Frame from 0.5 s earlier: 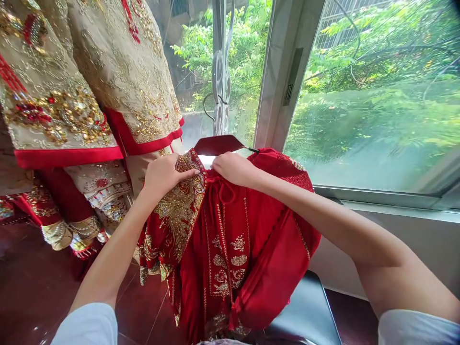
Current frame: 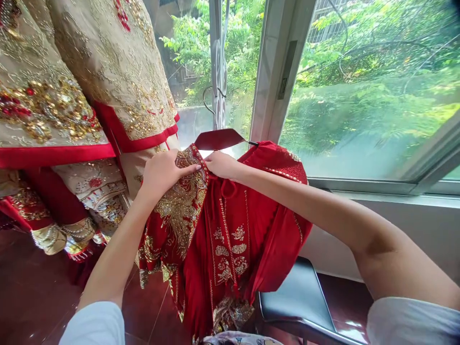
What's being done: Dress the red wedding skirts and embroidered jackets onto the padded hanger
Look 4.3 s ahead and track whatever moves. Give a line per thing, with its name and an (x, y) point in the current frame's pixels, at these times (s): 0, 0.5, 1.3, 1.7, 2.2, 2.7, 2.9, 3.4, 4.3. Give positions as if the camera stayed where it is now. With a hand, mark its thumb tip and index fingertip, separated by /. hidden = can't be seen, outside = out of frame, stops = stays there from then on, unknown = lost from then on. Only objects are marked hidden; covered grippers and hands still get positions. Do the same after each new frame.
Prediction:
red jacket with gold embroidery: (178, 206) (179, 212) (192, 218) (192, 217) (190, 215) (194, 213) stops
red pleated wedding skirt: (224, 244) (226, 253) (235, 248) (238, 249) (233, 252) (234, 248) (236, 246) (236, 250) (233, 239)
dark red padded hanger: (219, 139) (221, 139) (230, 136) (230, 134) (229, 136) (237, 134) (239, 132) (240, 133) (231, 130)
left hand: (200, 166)/(178, 163) (201, 155)/(206, 145) (213, 158)/(219, 160) (216, 152)/(223, 150) (213, 153)/(218, 154) (230, 143)/(232, 147) (228, 143)/(231, 148) (234, 146)/(240, 145) (236, 140)/(243, 139)
right hand: (200, 165)/(207, 175) (209, 152)/(211, 165) (218, 159)/(221, 170) (223, 163)/(231, 164) (237, 155)/(232, 162) (232, 150)/(239, 159) (229, 153)/(242, 165) (241, 149)/(244, 155) (248, 149)/(250, 142)

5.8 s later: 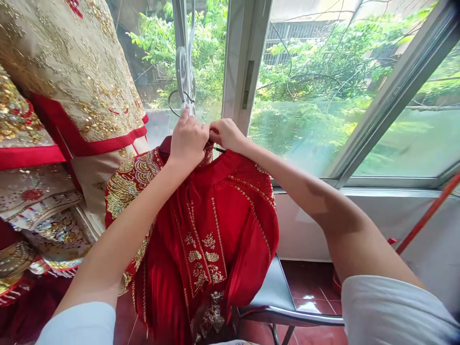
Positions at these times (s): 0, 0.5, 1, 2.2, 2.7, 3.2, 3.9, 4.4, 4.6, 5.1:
red jacket with gold embroidery: (137, 187) (133, 186) (136, 186) (152, 207) (157, 207) (220, 204) (206, 207) (212, 202) (213, 202) (202, 217)
red pleated wedding skirt: (200, 251) (199, 250) (200, 248) (210, 251) (208, 254) (204, 271) stops
dark red padded hanger: (172, 144) (172, 144) (174, 145) (187, 143) stops
left hand: (203, 142)/(207, 138) (202, 144)/(207, 143) (202, 143)/(207, 141) (227, 168)/(232, 158) (222, 177)/(225, 165) (226, 215)/(227, 213) (143, 184)/(119, 173) (119, 178)/(111, 184) (120, 186)/(110, 184) (145, 189)/(133, 177)
right hand: (212, 134)/(215, 140) (213, 144)/(216, 146) unknown

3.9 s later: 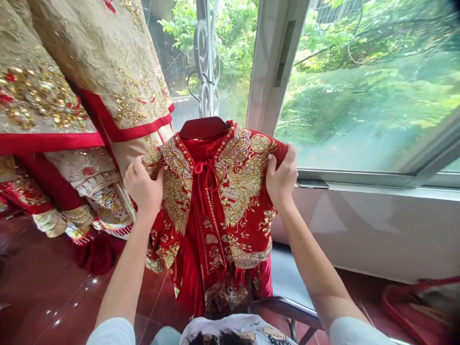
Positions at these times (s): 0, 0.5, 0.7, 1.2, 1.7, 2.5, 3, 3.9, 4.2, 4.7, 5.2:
red jacket with gold embroidery: (219, 192) (227, 188) (226, 188) (215, 201) (211, 194) (208, 195) (206, 190) (210, 186) (208, 185) stops
left hand: (162, 167)/(143, 156) (144, 161)/(139, 167) (143, 167)/(137, 166) (162, 170)/(155, 161) (192, 189)/(157, 173) (217, 204)/(216, 206) (194, 230)/(184, 224) (209, 233)/(211, 230) (190, 256)/(193, 270) (196, 271)/(194, 274) unknown
right hand: (276, 154)/(287, 141) (301, 148)/(312, 157) (301, 153)/(317, 165) (256, 160)/(249, 146) (275, 156)/(283, 146) (233, 214)/(228, 194) (229, 224)/(239, 205) (212, 235)/(213, 221) (237, 257)/(246, 246) (235, 262)/(239, 258) (224, 269)/(227, 269)

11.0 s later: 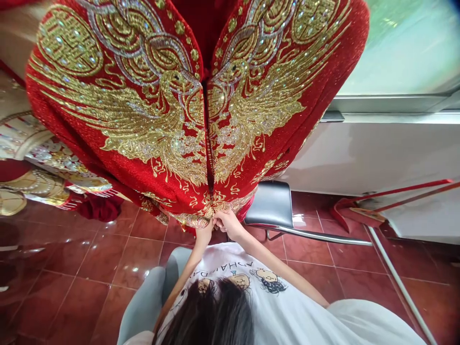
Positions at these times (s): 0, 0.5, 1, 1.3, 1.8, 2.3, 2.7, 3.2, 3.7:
right hand: (213, 216)/(215, 222) (220, 214)/(224, 225) (220, 222)/(219, 219) (218, 221)/(218, 220) (217, 220)/(219, 221) (221, 227)/(234, 246) (218, 223)/(224, 230) (216, 216)/(218, 221) (217, 224)/(221, 227)

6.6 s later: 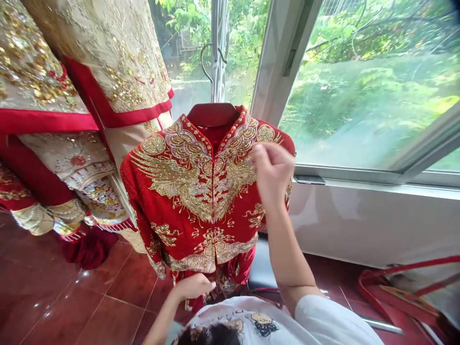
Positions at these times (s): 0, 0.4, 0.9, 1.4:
right hand: (244, 151)/(237, 156) (278, 146)/(277, 138) (288, 141)/(271, 146) (215, 167)/(221, 183)

